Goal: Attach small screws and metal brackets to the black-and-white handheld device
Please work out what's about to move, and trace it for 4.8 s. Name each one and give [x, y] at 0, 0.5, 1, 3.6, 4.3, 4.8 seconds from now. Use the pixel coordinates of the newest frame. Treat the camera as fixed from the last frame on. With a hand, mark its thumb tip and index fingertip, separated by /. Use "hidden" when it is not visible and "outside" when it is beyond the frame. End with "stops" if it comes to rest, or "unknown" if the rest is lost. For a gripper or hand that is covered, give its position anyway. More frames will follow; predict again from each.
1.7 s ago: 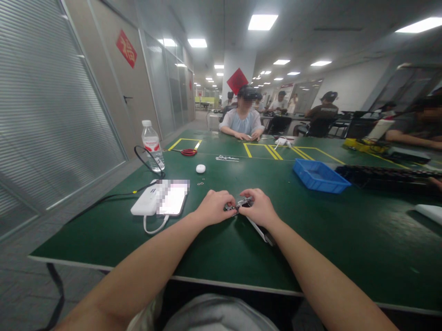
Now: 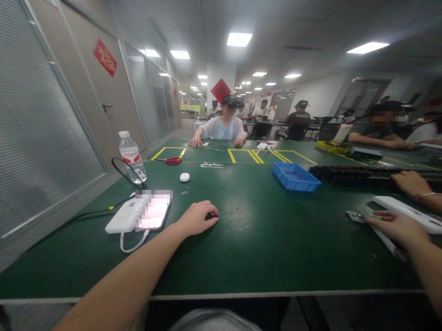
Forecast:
black-and-white handheld device: [388, 238] [389, 238] [390, 239] [373, 222] [374, 222] [359, 219]

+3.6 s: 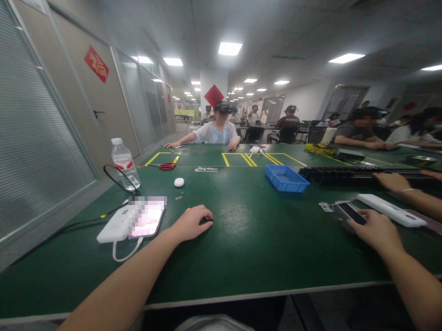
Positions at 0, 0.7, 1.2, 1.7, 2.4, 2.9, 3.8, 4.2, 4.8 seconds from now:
black-and-white handheld device: [358, 219] [359, 219] [345, 217] [333, 215] [234, 224] [226, 234] [226, 233] [226, 233] [223, 239]
metal bracket: [327, 208] [327, 208] [327, 208] [327, 208] [327, 208] [327, 208] [274, 198] [262, 196] hidden
left hand: [212, 223]/[212, 222] [212, 224]/[212, 222] [212, 223]/[213, 221] [212, 224]/[212, 222] [214, 219]/[218, 208] [219, 223]/[226, 216] [220, 225]/[226, 215] [220, 226]/[226, 216] [213, 216]/[216, 217]

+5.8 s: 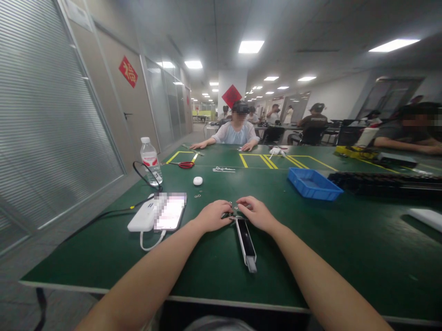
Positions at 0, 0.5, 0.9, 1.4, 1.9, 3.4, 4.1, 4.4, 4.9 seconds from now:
black-and-white handheld device: [246, 242] [246, 242] [247, 242] [246, 243] [245, 243] [246, 244] [240, 250] [240, 249] [240, 246]
metal bracket: hidden hidden hidden hidden [206, 212] [205, 201] [201, 203] stops
left hand: [234, 219]/[234, 216] [231, 215]/[237, 211] [215, 207]/[221, 205] [213, 203]/[216, 199] [209, 201]/[210, 202] [205, 196]/[205, 198] [215, 205]/[216, 202] [232, 219]/[234, 221] [237, 224]/[238, 220]
right hand: [238, 206]/[236, 205] [234, 215]/[240, 219] [237, 214]/[238, 218] [237, 214]/[238, 220] [234, 219]/[237, 221] [235, 221]/[234, 222] [228, 222]/[228, 224] [246, 208]/[240, 202] [242, 214]/[238, 211]

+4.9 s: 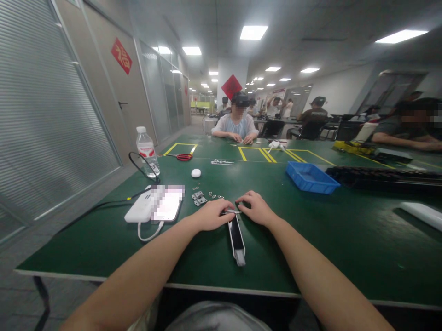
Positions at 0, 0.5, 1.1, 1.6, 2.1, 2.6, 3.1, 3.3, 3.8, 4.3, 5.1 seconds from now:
small metal screw: hidden hidden hidden hidden [238, 201] [238, 201] [240, 204] [239, 207] [239, 210] stops
right hand: [239, 206]/[235, 203] [239, 203]/[238, 207] [239, 203]/[239, 207] [239, 202]/[239, 206] [239, 202]/[238, 204] [239, 203]/[236, 201] [241, 206]/[239, 206] [241, 210]/[238, 209] [240, 214]/[238, 211] stops

